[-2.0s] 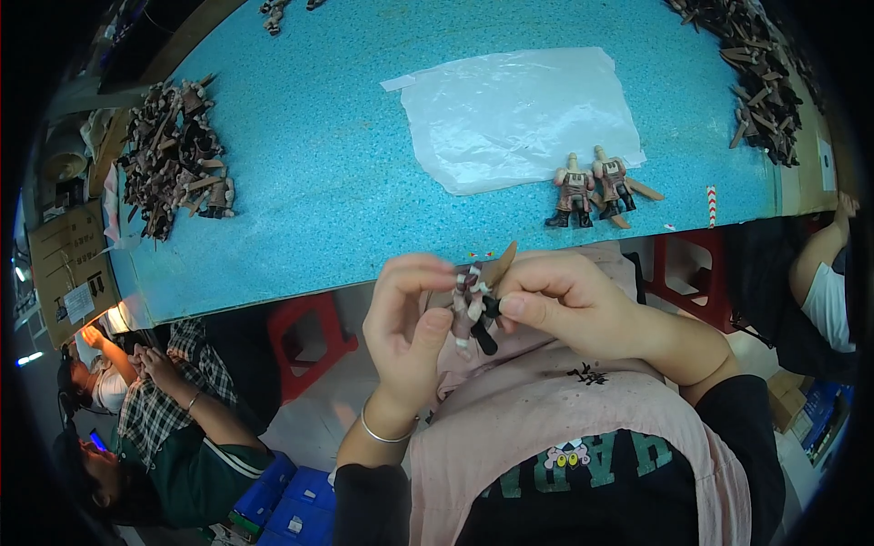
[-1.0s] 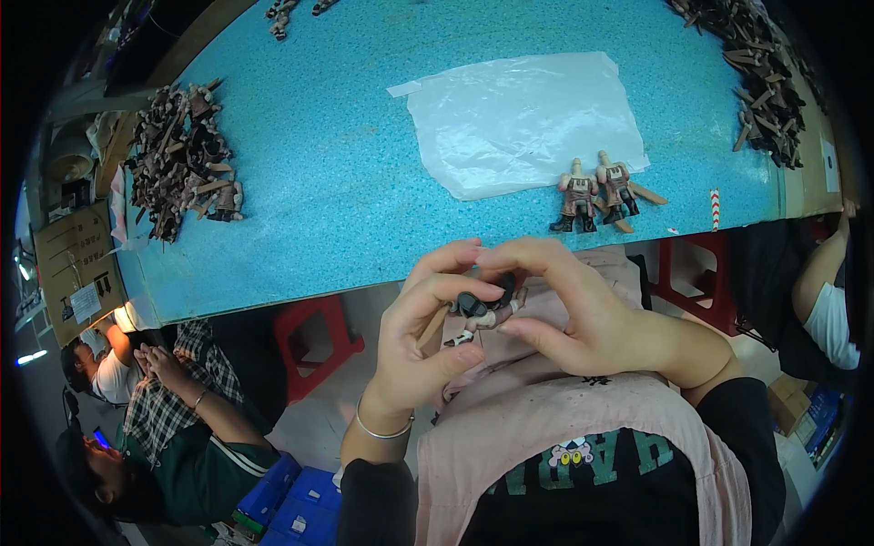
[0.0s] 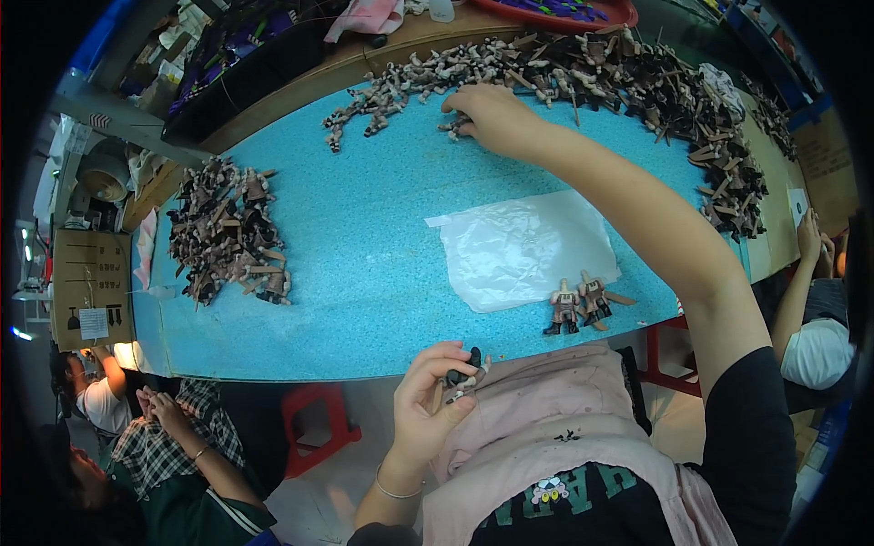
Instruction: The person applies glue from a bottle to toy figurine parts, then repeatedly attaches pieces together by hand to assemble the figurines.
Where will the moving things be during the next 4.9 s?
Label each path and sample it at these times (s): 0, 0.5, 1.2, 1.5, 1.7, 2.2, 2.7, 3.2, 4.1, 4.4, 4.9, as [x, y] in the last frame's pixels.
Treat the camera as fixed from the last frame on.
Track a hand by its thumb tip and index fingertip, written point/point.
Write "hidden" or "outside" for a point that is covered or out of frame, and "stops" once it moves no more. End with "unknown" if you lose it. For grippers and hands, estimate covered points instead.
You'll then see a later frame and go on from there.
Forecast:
brown toy figurine with sword: [464, 374] [471, 371] [341, 300] hidden hidden hidden hidden hidden hidden hidden hidden
brown toy figurine with sword: [564, 306] [564, 306] [564, 306] [564, 306] [564, 306] [511, 329] [506, 357] [507, 357] [504, 362] [508, 382] [504, 373]
small gray-brown figurine piece: [457, 124] [547, 226] [581, 229] [591, 246] [597, 252] [581, 298] [516, 366] [515, 366] [498, 354] [500, 374] [499, 375]
left hand: [479, 402]/[470, 370] [483, 396]/[475, 364] [359, 310]/[349, 292] [240, 230]/[215, 215] [479, 328]/[484, 280] [506, 364]/[498, 307] [510, 392]/[492, 334] [513, 392]/[494, 342] [476, 380]/[467, 366] [487, 382]/[483, 367] [510, 391]/[488, 353]
right hand: [461, 127]/[452, 112] [540, 230]/[535, 219] [580, 230]/[573, 224] [594, 240]/[575, 236] [600, 246]/[576, 243] [585, 303]/[567, 295] [522, 383]/[507, 363] [525, 383]/[510, 362] [530, 355]/[522, 355] [522, 375]/[530, 396] [515, 391]/[514, 377]

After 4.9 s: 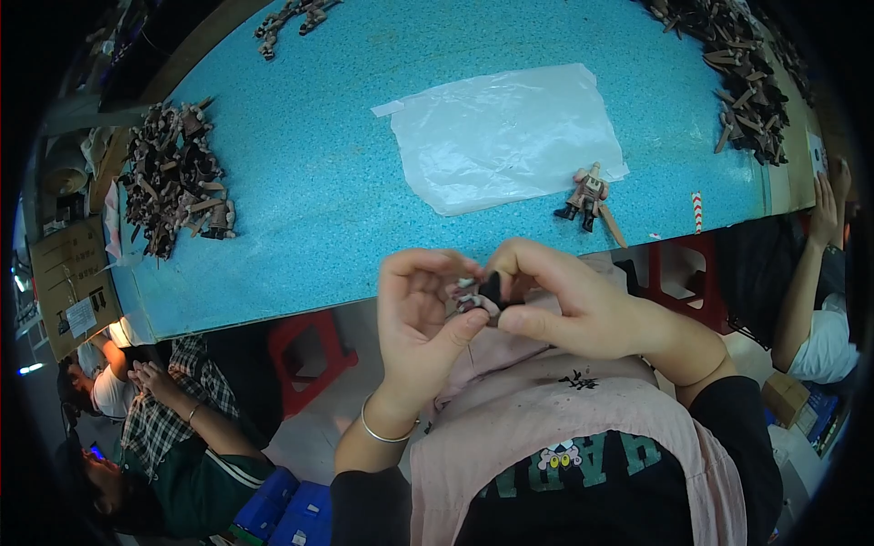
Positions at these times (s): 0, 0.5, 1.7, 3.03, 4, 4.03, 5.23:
brown toy figurine with sword: [481, 299] [481, 301] [404, 295] hidden hidden hidden hidden
brown toy figurine with sword: [589, 194] [589, 194] [589, 194] [596, 201] [546, 265] stops
small gray-brown figurine piece: [470, 306] [478, 322] [420, 303] hidden hidden hidden hidden
small gray-brown figurine piece: hidden hidden [320, 13] [558, 110] [586, 173] [593, 183] [540, 273]
left hand: [493, 320]/[463, 270] [498, 352]/[489, 290] [442, 315]/[428, 280] [557, 252]/[581, 192] [532, 291]/[513, 225] [535, 294]/[513, 227] [516, 275]/[514, 247]
right hand: [499, 320]/[499, 300] [502, 321]/[475, 253] [333, 17]/[326, 18] [552, 119]/[544, 100] [593, 159]/[567, 152] [603, 177]/[574, 169] [552, 285]/[538, 260]

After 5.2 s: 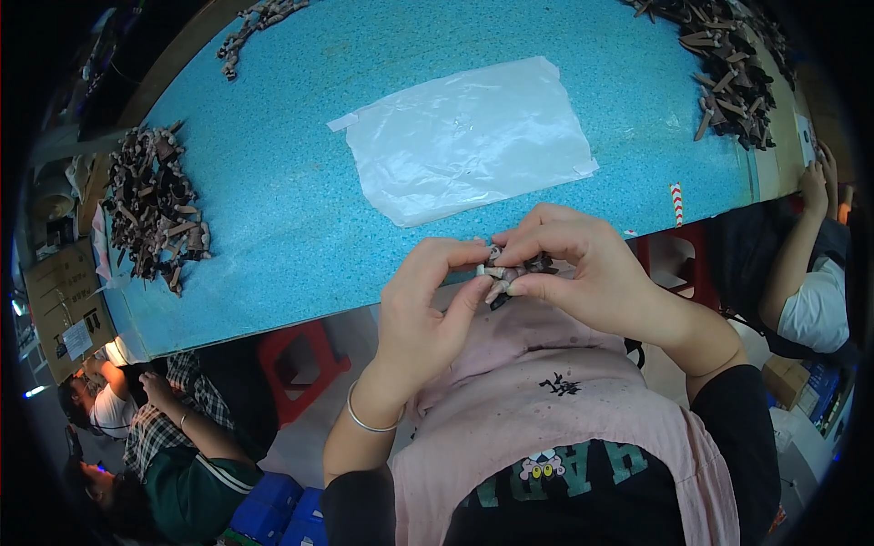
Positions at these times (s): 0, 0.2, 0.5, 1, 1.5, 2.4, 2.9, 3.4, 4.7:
brown toy figurine with sword: [503, 269] [504, 268] [478, 267] [499, 321] [486, 302] [471, 318] [389, 311] [146, 298] hidden
small gray-brown figurine piece: [507, 278] [506, 274] [465, 251] [486, 309] [478, 308] [472, 329] [416, 312] hidden hidden
left hand: [483, 280]/[479, 253] [480, 271]/[477, 251] [455, 284]/[439, 260] [475, 311]/[475, 287] [487, 331]/[442, 260] [498, 359]/[484, 301] [436, 324]/[410, 287] [153, 272]/[141, 284] [175, 253]/[158, 260]
right hand: [520, 289]/[504, 265] [522, 283]/[507, 257] [541, 250]/[533, 232] [513, 301]/[516, 315] [499, 325]/[496, 289] [496, 330]/[469, 292] [597, 172]/[588, 151] [591, 141]/[583, 137] [565, 180]/[562, 171]

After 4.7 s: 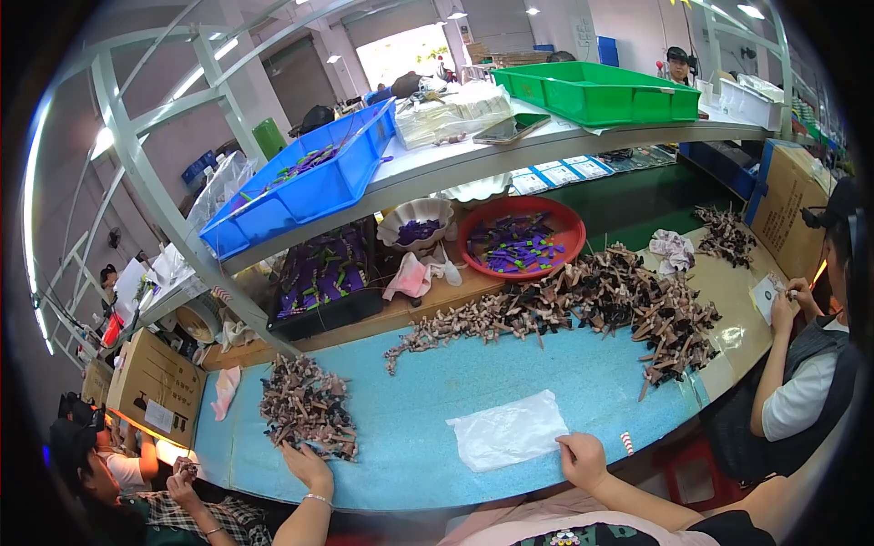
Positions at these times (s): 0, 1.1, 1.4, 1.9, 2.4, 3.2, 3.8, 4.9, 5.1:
brown toy figurine with sword: hidden [658, 374] [620, 406] [576, 439] [518, 474] [496, 472] [507, 467] hidden hidden
brown toy figurine with sword: hidden hidden hidden hidden [578, 443] [551, 450] [526, 465] stops
brown toy figurine with sword: hidden hidden [631, 392] [618, 400] [619, 396] [619, 396] [619, 396] [548, 458] [547, 458]
brown toy figurine with sword: hidden hidden [643, 382] [630, 391] stops
left hand: [301, 445]/[282, 440] [279, 448]/[258, 449] [451, 461]/[434, 434] [611, 438]/[606, 406] [516, 493]/[525, 468] [497, 496]/[491, 470] [507, 490]/[500, 462] [523, 485]/[521, 450] [523, 486]/[521, 451]
right hand: [563, 448]/[560, 443] [657, 373]/[676, 357] [616, 410]/[631, 386] [636, 420]/[629, 398] [585, 460]/[585, 440] [566, 467]/[559, 446] [543, 480]/[535, 462] [558, 476]/[560, 459] [564, 472]/[563, 455]

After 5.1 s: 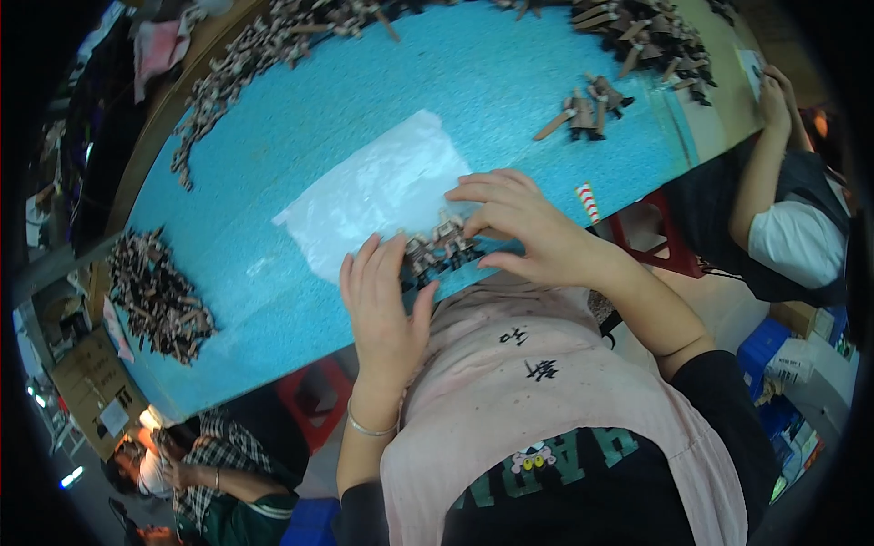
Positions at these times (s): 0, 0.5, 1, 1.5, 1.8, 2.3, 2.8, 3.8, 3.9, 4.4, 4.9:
brown toy figurine with sword: [421, 255] [426, 259] hidden hidden hidden hidden hidden hidden hidden [403, 261] [403, 261]
brown toy figurine with sword: [580, 115] [579, 125] [493, 219] [491, 222] [497, 226] [498, 227] [498, 227] [498, 227] [498, 227] hidden hidden
brown toy figurine with sword: [608, 94] [608, 94] [608, 94] [598, 89] [539, 180] [529, 204] [529, 204] [529, 204] [529, 204] [534, 208] [520, 218]
brown toy figurine with sword: hidden hidden hidden hidden hidden hidden hidden hidden hidden [593, 195] [557, 205]
brown toy figurine with sword: hidden hidden hidden hidden hidden hidden [632, 59] [541, 124] [528, 122] stops
left hand: [428, 287]/[403, 239] [445, 285]/[419, 232] [459, 271]/[439, 217] [474, 269]/[455, 212] [492, 260]/[479, 203] [482, 262]/[477, 208] [484, 263]/[479, 214] [486, 264]/[477, 214] [487, 265]/[479, 215] [531, 244]/[523, 186] [509, 251]/[508, 201]
right hand: [488, 258]/[479, 234] [577, 148]/[560, 122] [515, 245]/[516, 228] [619, 118]/[592, 92] [566, 205]/[551, 163] [607, 131]/[601, 108] [642, 73]/[627, 53] [568, 127]/[559, 88] [556, 123]/[550, 84] [618, 191]/[587, 166] [572, 221]/[578, 196]

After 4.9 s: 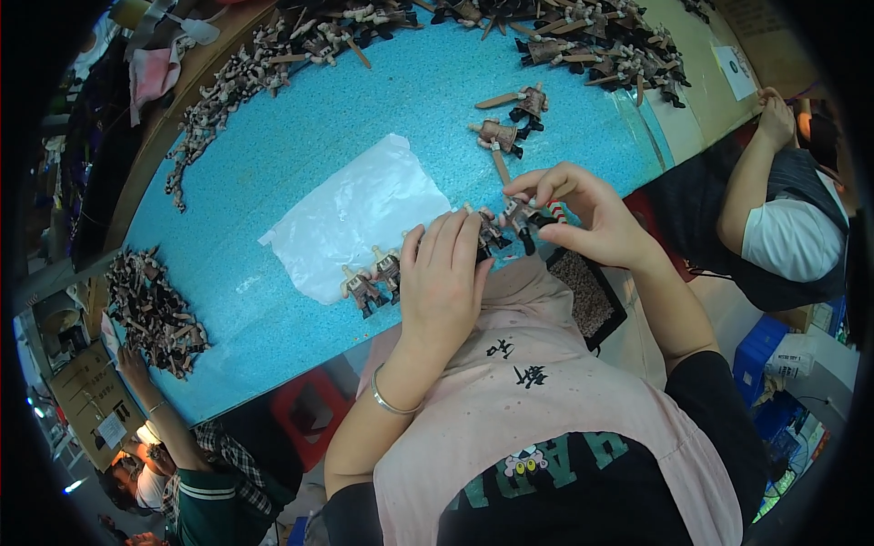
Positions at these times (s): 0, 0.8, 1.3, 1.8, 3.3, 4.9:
brown toy figurine with sword: [489, 232] [445, 246] [399, 279] [405, 272] [405, 272] hidden
brown toy figurine with sword: [523, 217] [477, 235] [456, 245] [433, 257] [433, 257] hidden
brown toy figurine with sword: [497, 135] [497, 135] [497, 135] [513, 101] [483, 106] [483, 106]
brown toy figurine with sword: [531, 104] [531, 104] [531, 104] [517, 68] hidden hidden
white glue bottle: hidden hidden hidden hidden [470, 172] [363, 321]
left hand: [483, 264]/[477, 216] [443, 293]/[418, 235] [380, 325]/[355, 278] [322, 336]/[285, 301] [257, 346]/[259, 335] [254, 348]/[262, 337]
right hand: [540, 232]/[544, 207] [501, 269]/[469, 212] [430, 309]/[393, 261] [501, 113]/[500, 68] [445, 188]/[450, 163] [348, 331]/[346, 315]

